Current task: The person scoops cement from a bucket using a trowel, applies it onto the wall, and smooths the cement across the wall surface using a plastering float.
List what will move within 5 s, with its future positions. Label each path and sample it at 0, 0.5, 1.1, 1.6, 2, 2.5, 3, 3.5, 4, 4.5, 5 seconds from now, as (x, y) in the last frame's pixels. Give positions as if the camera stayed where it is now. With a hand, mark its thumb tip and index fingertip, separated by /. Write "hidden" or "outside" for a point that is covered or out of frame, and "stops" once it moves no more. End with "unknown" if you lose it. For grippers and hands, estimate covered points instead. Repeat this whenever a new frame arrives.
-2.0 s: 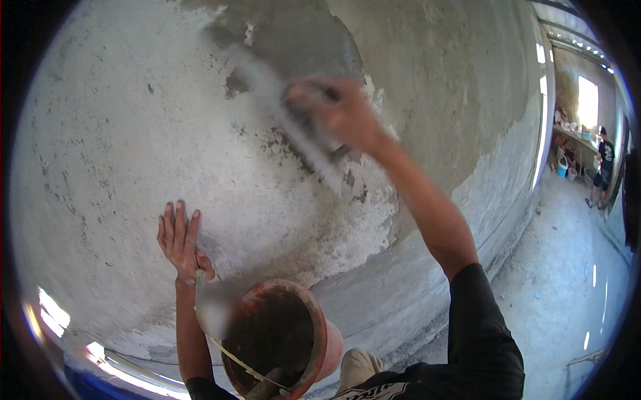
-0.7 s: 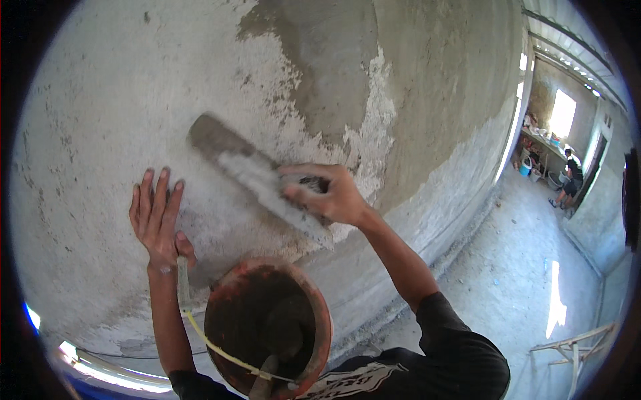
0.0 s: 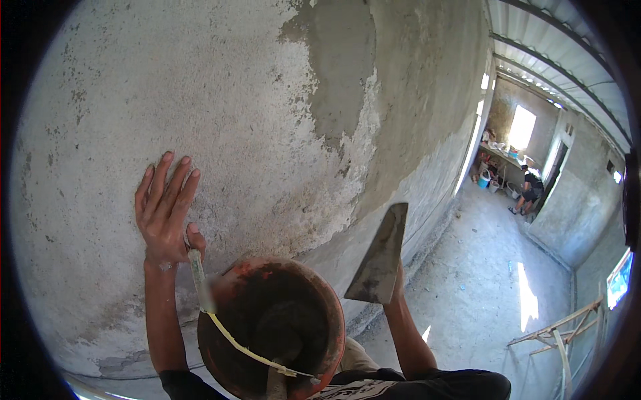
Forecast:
metal plastering float: (381, 258) (413, 280) (399, 186) (359, 124) (328, 150) (360, 147) (335, 148) (305, 162) (340, 122) (374, 130) (327, 152)
orange cement bucket: (270, 330) (269, 331) (280, 330) stops
wooden-handled trowel: (277, 374) (274, 376) (283, 374) (292, 376) (284, 372) (288, 378) (282, 378) (283, 375) (287, 376) (289, 377) (284, 376)
left hand: (196, 215)/(196, 168) (195, 211)/(195, 166) (196, 205)/(199, 163) (210, 213)/(205, 167) (200, 204)/(201, 162) (211, 206)/(205, 165) (199, 205)/(201, 166) (195, 203)/(197, 164) (199, 204)/(203, 164) (217, 212)/(205, 167) (202, 205)/(204, 165)
right hand: (397, 253)/(384, 246) (428, 273)/(412, 269) (409, 179)/(404, 176) (365, 124)/(371, 121) (336, 159)/(342, 148) (369, 146)/(362, 146) (347, 153)/(347, 143) (322, 169)/(323, 156) (348, 127)/(346, 120) (379, 127)/(373, 125) (342, 149)/(336, 140)

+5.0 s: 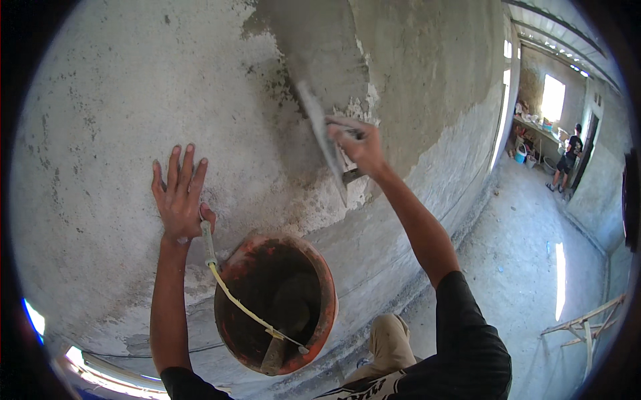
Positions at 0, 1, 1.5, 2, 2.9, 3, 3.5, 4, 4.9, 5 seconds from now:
metal plastering float: (320, 132) (363, 83) (363, 133) (305, 99) (364, 102) (356, 87) (317, 115) (319, 143) (366, 118) (369, 104)
right hand: (333, 127)/(330, 119) (368, 84)/(373, 81) (368, 131)/(367, 131) (320, 99)/(321, 92) (369, 97)/(370, 96) (363, 81)/(366, 82) (332, 115)/(329, 105) (335, 145)/(334, 137) (368, 116)/(367, 113) (373, 101)/(372, 99)

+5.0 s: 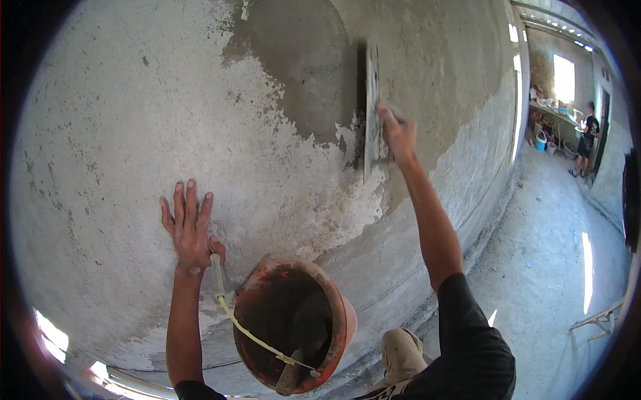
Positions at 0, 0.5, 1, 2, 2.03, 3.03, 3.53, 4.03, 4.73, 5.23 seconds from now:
metal plastering float: (372, 112) (279, 154) (304, 208) (407, 212) (403, 201) (385, 134) (341, 170) (323, 113) (318, 147) (340, 80)
right hand: (375, 109)/(375, 106) (307, 165)/(305, 148) (324, 215)/(322, 202) (413, 211)/(403, 208) (408, 197)/(402, 193) (388, 135)/(393, 128) (348, 183)/(350, 173) (329, 118)/(337, 108) (330, 160)/(331, 146) (341, 78)/(347, 71)

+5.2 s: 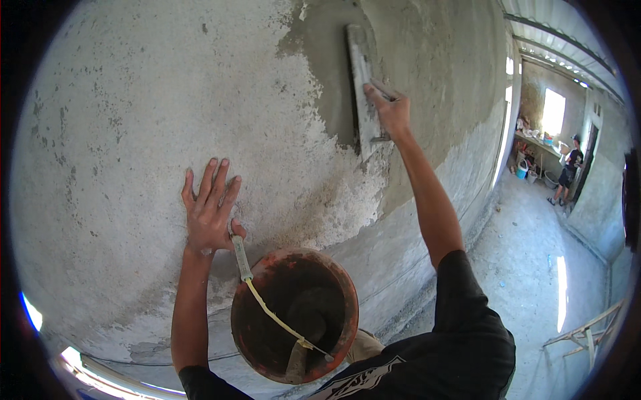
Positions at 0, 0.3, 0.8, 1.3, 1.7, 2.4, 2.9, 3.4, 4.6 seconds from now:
metal plastering float: (364, 92) (304, 144) (302, 185) (339, 77) (364, 54) (371, 53) (387, 61) (388, 57) (373, 60)
orange cement bucket: (294, 316) (292, 318) (293, 318) (298, 316) (303, 314) (317, 320) (315, 334) (303, 364) (276, 372)
wooden-handled trowel: (298, 360) (297, 360) (298, 360) (301, 360) (306, 360) (328, 359) (338, 365) (340, 378) hidden
left hand: (241, 212)/(234, 179) (238, 212)/(232, 179) (238, 214)/(232, 181) (242, 215)/(235, 182) (231, 223)/(228, 190) (243, 258)/(238, 225) (252, 300)/(239, 276) (230, 359)/(224, 351) (217, 381)/(211, 374)
right hand: (366, 90)/(370, 85) (328, 148)/(328, 131) (324, 182)/(319, 163) (342, 73)/(343, 65) (367, 57)/(370, 51) (381, 57)/(387, 47) (396, 61)/(404, 55) (395, 57)/(403, 49) (371, 55)/(373, 53)

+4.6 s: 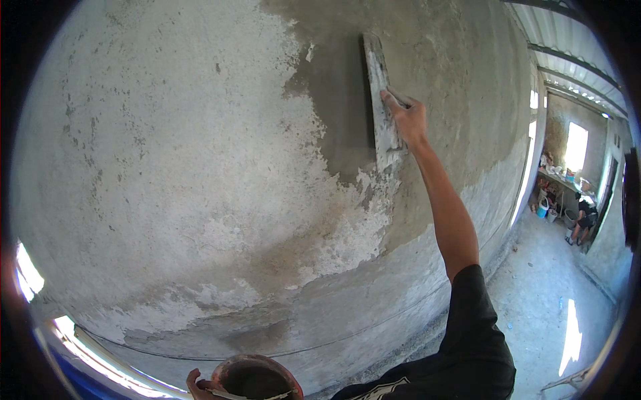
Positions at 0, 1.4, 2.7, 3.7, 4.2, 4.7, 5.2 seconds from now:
metal plastering float: (382, 100) (365, 103) (331, 100) (393, 304) (387, 322) (375, 330) (345, 320)
orange cement bucket: (255, 381) (234, 383) (238, 388) (327, 358) (356, 362) (364, 361) (368, 358)
left hand: (198, 376)/(194, 369) (184, 377)/(181, 372) (202, 378)/(192, 374) (308, 349)/(307, 346) (361, 341)/(364, 337) (357, 344)/(356, 334) (332, 340)/(337, 331)
right hand: (379, 95)/(384, 93) (359, 98)/(372, 104) (329, 91)/(342, 101) (407, 299)/(393, 299) (394, 316)/(381, 317) (387, 323)/(376, 323) (388, 314)/(382, 313)

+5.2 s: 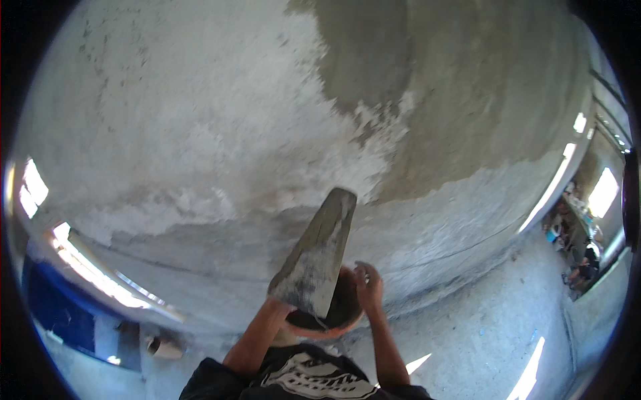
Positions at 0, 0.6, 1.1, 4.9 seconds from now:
metal plastering float: (317, 258) (261, 249) (248, 252) hidden
orange cement bucket: (327, 305) (281, 293) (288, 280) hidden
wooden-handled trowel: hidden hidden (293, 260) (312, 284)
left hand: (297, 274)/(306, 267) (245, 262)/(250, 250) (230, 268)/(239, 254) unknown
right hand: (361, 266)/(356, 263) (308, 268)/(306, 258) (317, 229)/(318, 213) (323, 282)/(314, 277)

